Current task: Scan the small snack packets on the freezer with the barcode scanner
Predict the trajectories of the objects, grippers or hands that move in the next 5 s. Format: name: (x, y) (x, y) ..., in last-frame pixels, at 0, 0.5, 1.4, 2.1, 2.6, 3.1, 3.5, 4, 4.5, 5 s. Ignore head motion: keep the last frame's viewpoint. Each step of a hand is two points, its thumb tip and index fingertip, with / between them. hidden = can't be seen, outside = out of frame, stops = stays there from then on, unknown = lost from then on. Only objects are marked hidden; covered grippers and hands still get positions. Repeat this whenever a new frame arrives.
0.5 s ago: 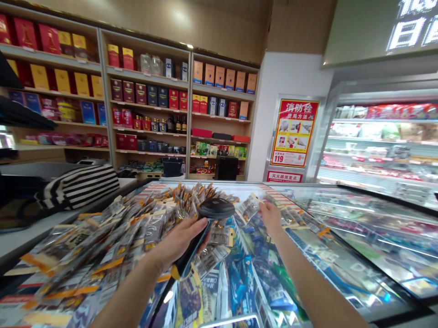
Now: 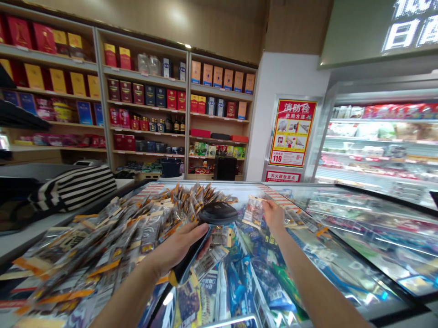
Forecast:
small clear snack packet: (254, 211) (256, 210) (257, 211) (281, 219) hidden hidden hidden hidden hidden hidden
small clear snack packet: hidden hidden hidden (240, 219) (260, 215) (260, 214) (257, 214) (252, 212) (251, 214) (253, 211)
left hand: (208, 226)/(208, 244) (206, 222)/(208, 236) (204, 221)/(208, 234) (205, 221)/(208, 233) (211, 228)/(210, 251) (208, 226)/(211, 245) (208, 226)/(211, 246) (205, 221)/(207, 237) stops
right hand: (264, 201)/(262, 203) (266, 201)/(264, 202) (265, 201)/(262, 203) (246, 225)/(250, 228) (266, 201)/(261, 209) (267, 201)/(260, 206) (262, 202)/(254, 203) (253, 219)/(250, 212) (251, 220)/(248, 213) (255, 219)/(251, 210)

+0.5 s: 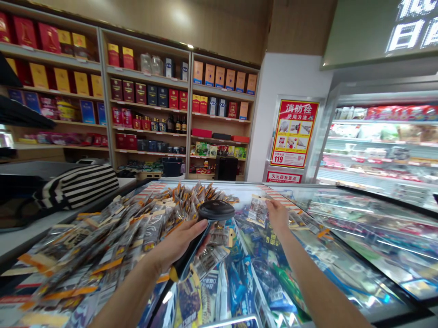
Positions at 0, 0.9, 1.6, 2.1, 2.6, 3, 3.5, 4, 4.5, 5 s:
small clear snack packet: (258, 210) (258, 211) (282, 220) hidden hidden hidden hidden hidden hidden hidden
small clear snack packet: hidden hidden (242, 220) (262, 216) (261, 214) (259, 215) (253, 213) (252, 215) (254, 212) (256, 211)
left hand: (208, 222)/(210, 236) (206, 221)/(210, 234) (207, 220)/(210, 233) (214, 227)/(213, 251) (210, 226)/(213, 244) (210, 225)/(213, 246) (207, 220)/(209, 236) stops
right hand: (268, 201)/(266, 203) (267, 201)/(264, 203) (247, 225)/(251, 228) (267, 201)/(263, 209) (269, 201)/(262, 206) (263, 203)/(256, 203) (255, 219)/(251, 213) (253, 220)/(250, 213) (257, 220)/(253, 210) (262, 214)/(257, 207)

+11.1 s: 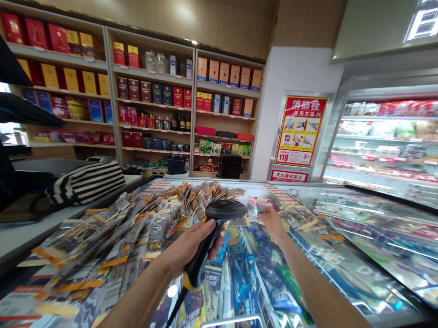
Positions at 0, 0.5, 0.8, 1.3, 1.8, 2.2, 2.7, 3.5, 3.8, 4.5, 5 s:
black barcode scanner: (216, 228) (210, 223) (209, 220) (208, 221) (215, 229) (215, 228) (215, 228) (214, 227) (214, 228) (202, 219) (198, 216)
small clear snack packet: (257, 209) (286, 211) (304, 213) hidden hidden hidden hidden hidden hidden hidden hidden
small clear snack packet: hidden (240, 218) (240, 218) (241, 217) (264, 213) (261, 214) (259, 214) (257, 214) (256, 214) (301, 217) hidden
left hand: (216, 222)/(218, 239) (210, 216)/(213, 234) (209, 215)/(210, 232) (210, 216)/(210, 233) (214, 225)/(217, 243) (215, 224)/(219, 242) (215, 224)/(218, 237) (213, 223)/(216, 241) (214, 222)/(219, 240) (204, 211)/(206, 225) (200, 210)/(203, 228)

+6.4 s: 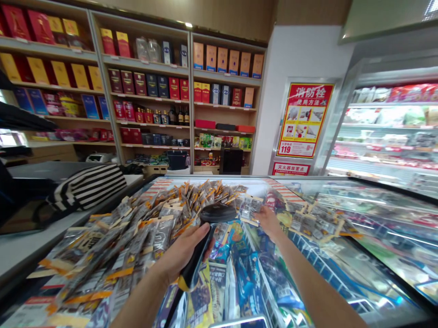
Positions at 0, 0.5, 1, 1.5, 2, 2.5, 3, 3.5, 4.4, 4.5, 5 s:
black barcode scanner: (209, 230) (209, 230) (207, 223) (185, 222) (190, 224) (201, 227) (204, 229) (199, 225) (190, 224) (190, 224) (195, 228)
small clear snack packet: hidden hidden hidden (224, 230) (238, 214) (242, 211) (244, 210) (262, 206) hidden hidden hidden
small clear snack packet: hidden hidden hidden hidden hidden (217, 234) (217, 234) (217, 234) (217, 234) (223, 230) (251, 218)
left hand: (209, 226)/(212, 243) (209, 227)/(215, 242) (208, 217)/(212, 233) (182, 214)/(196, 216) (189, 217)/(199, 223) (202, 221)/(206, 237) (205, 224)/(208, 240) (198, 222)/(206, 235) (191, 221)/(194, 230) (191, 220)/(193, 232) (196, 226)/(197, 242)

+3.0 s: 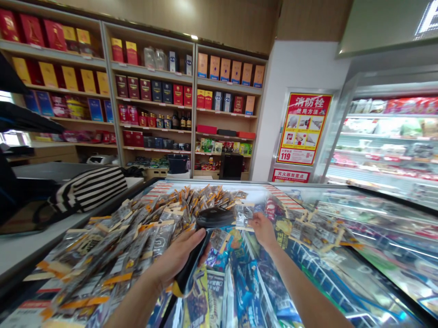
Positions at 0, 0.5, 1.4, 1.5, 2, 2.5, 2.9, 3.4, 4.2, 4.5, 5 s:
black barcode scanner: (205, 234) (200, 230) (191, 229) (191, 229) (196, 234) (204, 239) (206, 240) (207, 239) (200, 236) stops
small clear snack packet: (244, 217) (262, 213) hidden hidden hidden hidden hidden hidden hidden hidden hidden
small clear snack packet: (219, 241) (219, 241) (218, 240) (224, 236) (251, 225) (259, 215) (259, 218) (258, 218) (269, 219) hidden hidden
left hand: (206, 230)/(209, 246) (200, 228)/(207, 241) (192, 226)/(194, 235) (192, 225)/(194, 238) (197, 231)/(197, 247) (206, 238)/(206, 252) (208, 236)/(208, 253) (208, 237)/(209, 250) (202, 233)/(200, 250) (199, 231)/(195, 247) (201, 232)/(199, 251)
right hand: (251, 221)/(250, 220) (266, 217)/(266, 216) (224, 243)/(231, 236) (233, 238)/(236, 234) (255, 226)/(263, 227) (264, 212)/(266, 203) (264, 212)/(266, 210) (263, 212)/(264, 209) (274, 212)/(274, 207) (272, 209)/(273, 204) (238, 217)/(241, 219)

